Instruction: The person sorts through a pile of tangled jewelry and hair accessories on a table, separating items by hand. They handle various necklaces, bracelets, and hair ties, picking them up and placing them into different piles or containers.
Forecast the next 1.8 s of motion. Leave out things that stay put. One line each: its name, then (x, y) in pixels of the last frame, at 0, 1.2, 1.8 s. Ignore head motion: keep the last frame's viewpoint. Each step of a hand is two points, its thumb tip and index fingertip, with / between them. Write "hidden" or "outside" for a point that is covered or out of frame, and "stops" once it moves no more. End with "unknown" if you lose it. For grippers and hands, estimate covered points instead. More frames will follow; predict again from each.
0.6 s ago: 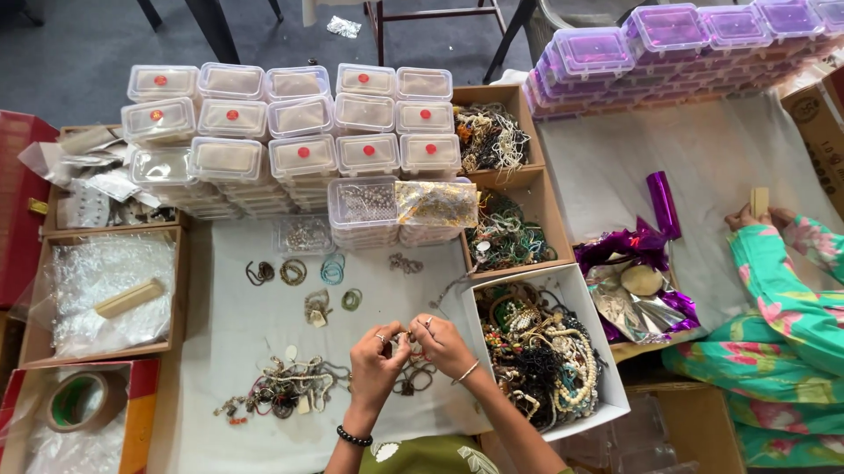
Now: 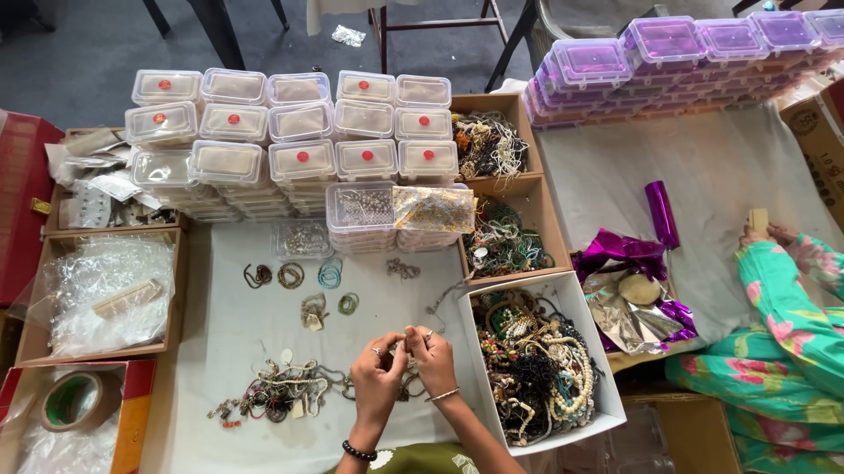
left hand: (403, 344)/(401, 337) (387, 341)/(395, 345) (386, 343)/(390, 348)
right hand: (409, 328)/(409, 348) (406, 341)/(407, 329) (401, 345)/(399, 337)

